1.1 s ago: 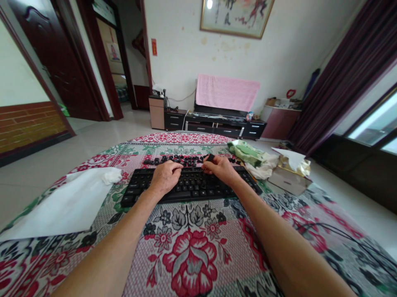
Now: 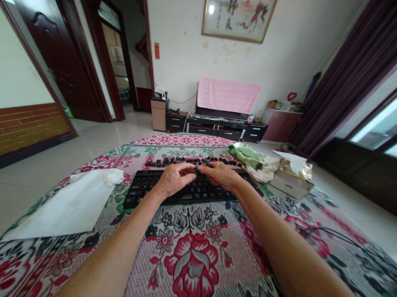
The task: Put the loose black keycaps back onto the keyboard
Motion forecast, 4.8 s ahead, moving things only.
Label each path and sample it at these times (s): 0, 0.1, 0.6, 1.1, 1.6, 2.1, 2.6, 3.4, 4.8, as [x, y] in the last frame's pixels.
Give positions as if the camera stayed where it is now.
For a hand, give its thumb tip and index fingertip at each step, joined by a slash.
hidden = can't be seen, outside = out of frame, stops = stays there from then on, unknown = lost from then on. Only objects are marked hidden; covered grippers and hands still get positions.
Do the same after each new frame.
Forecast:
black-handled wire keycap puller: [205, 165] [205, 165] [200, 168] [205, 161] [206, 161] [205, 160] [222, 153] [212, 167] [210, 165]
left hand: [195, 176]/[197, 169] [196, 173]/[199, 168] [191, 168]/[190, 171] [185, 165]/[187, 169] [179, 168]/[183, 171] [179, 168]/[182, 171] [182, 170]/[185, 171] [183, 170]/[185, 173] [194, 181]/[194, 182]
right hand: [199, 167]/[202, 173] [196, 166]/[202, 173] [193, 173]/[193, 170] [199, 165]/[200, 163] [204, 166]/[204, 165] [203, 167]/[204, 165] [221, 154]/[217, 160] [209, 173]/[207, 173] [208, 171]/[206, 173]

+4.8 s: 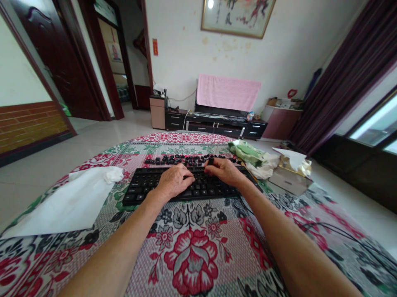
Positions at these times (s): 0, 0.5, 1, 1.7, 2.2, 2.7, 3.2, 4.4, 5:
black-handled wire keycap puller: [210, 163] [217, 156] [206, 161] [202, 165] [201, 167] [213, 159] [210, 159] [222, 164] [221, 166]
black keycap: hidden [210, 168] [197, 172] [195, 170] [196, 172] [207, 162] [206, 163] hidden hidden
left hand: [193, 179]/[193, 179] [193, 179]/[194, 179] [198, 178]/[199, 173] [194, 170]/[195, 169] [193, 175]/[198, 170] [183, 167]/[187, 165] [182, 168]/[188, 166] [184, 170]/[189, 168] [185, 170]/[189, 169]
right hand: [208, 168]/[205, 170] [210, 163]/[210, 164] [201, 166]/[200, 167] [198, 173]/[197, 173] [196, 174]/[197, 176] [209, 162]/[209, 162] [206, 164]/[207, 162] [217, 169]/[215, 170] [216, 173]/[214, 173]

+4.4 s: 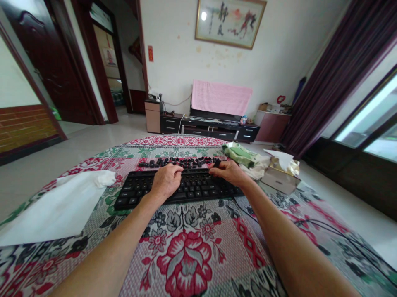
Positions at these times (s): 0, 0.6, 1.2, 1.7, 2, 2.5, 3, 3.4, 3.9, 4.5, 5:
black-handled wire keycap puller: [216, 165] [215, 168] [210, 171] [211, 167] [212, 167] [213, 165] [212, 160] [212, 166] [215, 168] [218, 168] [216, 171]
left hand: [178, 172]/[183, 171] [179, 172]/[183, 172] [179, 173]/[183, 173] [185, 177]/[188, 176] [185, 177]/[187, 177] stops
right hand: [211, 170]/[209, 172] [210, 174]/[208, 175] [207, 177]/[205, 179] [206, 170]/[211, 178] [208, 169]/[213, 178] [210, 168]/[211, 176] [207, 162]/[209, 170] [208, 169]/[211, 177] [209, 172]/[211, 177] [213, 175]/[210, 175] [211, 178]/[209, 177]

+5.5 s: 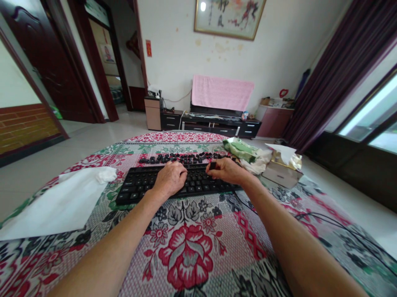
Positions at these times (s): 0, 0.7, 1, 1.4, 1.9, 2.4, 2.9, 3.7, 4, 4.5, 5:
black-handled wire keycap puller: [212, 167] [214, 163] [216, 162] [218, 162] [209, 162] [212, 158] [207, 165] [213, 152] [213, 151] [208, 150] [207, 151]
black keycap: hidden hidden hidden [208, 175] [199, 174] [196, 172] [196, 174] [206, 161] [207, 161] [200, 161] [201, 162]
left hand: [186, 172]/[186, 175] [185, 172]/[186, 175] [186, 172]/[186, 176] [185, 172]/[187, 176] [195, 176]/[201, 172] [192, 176]/[195, 174] [193, 175]/[197, 175] [186, 172]/[190, 168] stops
right hand: [209, 174]/[207, 176] [208, 163]/[211, 173] [209, 163]/[211, 172] [213, 162]/[213, 169] [201, 159]/[201, 170] [207, 164]/[203, 167] [200, 178]/[200, 182] [208, 162]/[213, 161] [208, 163]/[214, 162] [201, 162]/[209, 160] [203, 164]/[209, 163]

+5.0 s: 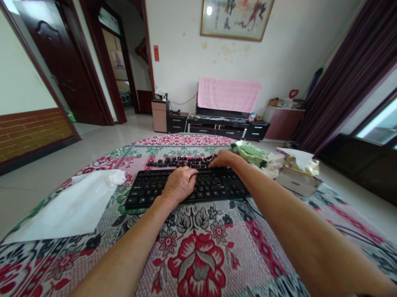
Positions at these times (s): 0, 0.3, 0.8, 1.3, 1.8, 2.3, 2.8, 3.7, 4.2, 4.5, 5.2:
black-handled wire keycap puller: [215, 155] [216, 155] [217, 154] [230, 152] [239, 159] [236, 160] [237, 155] [232, 163] [229, 164] [227, 165] [223, 168]
left hand: [194, 175]/[198, 174] [194, 175]/[198, 174] [194, 175]/[198, 174] [193, 173]/[197, 172] [197, 177]/[193, 174] [189, 176]/[190, 169] [186, 175]/[189, 169] [201, 179]/[201, 181] stops
right hand: [211, 168]/[217, 167] [212, 166]/[218, 167] [212, 165]/[218, 165] [226, 155]/[228, 158] [238, 162]/[239, 164] [237, 165]/[238, 166] [235, 157]/[235, 162] [225, 169]/[224, 168] [223, 165]/[224, 173] [221, 165]/[223, 173] [220, 170]/[220, 172]

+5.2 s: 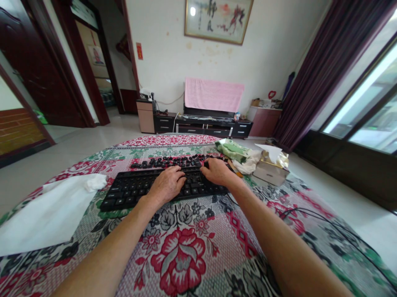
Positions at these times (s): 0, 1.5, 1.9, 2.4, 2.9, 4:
black-handled wire keycap puller: [206, 165] [208, 164] [218, 157] [211, 167] [216, 156] [208, 155]
black keycap: hidden hidden [208, 169] [202, 173] [207, 161] [203, 161]
right hand: [203, 167]/[204, 169] [205, 168]/[205, 171] [209, 160]/[209, 163] [205, 172]/[209, 175] [208, 160]/[208, 165] [205, 160]/[206, 160]

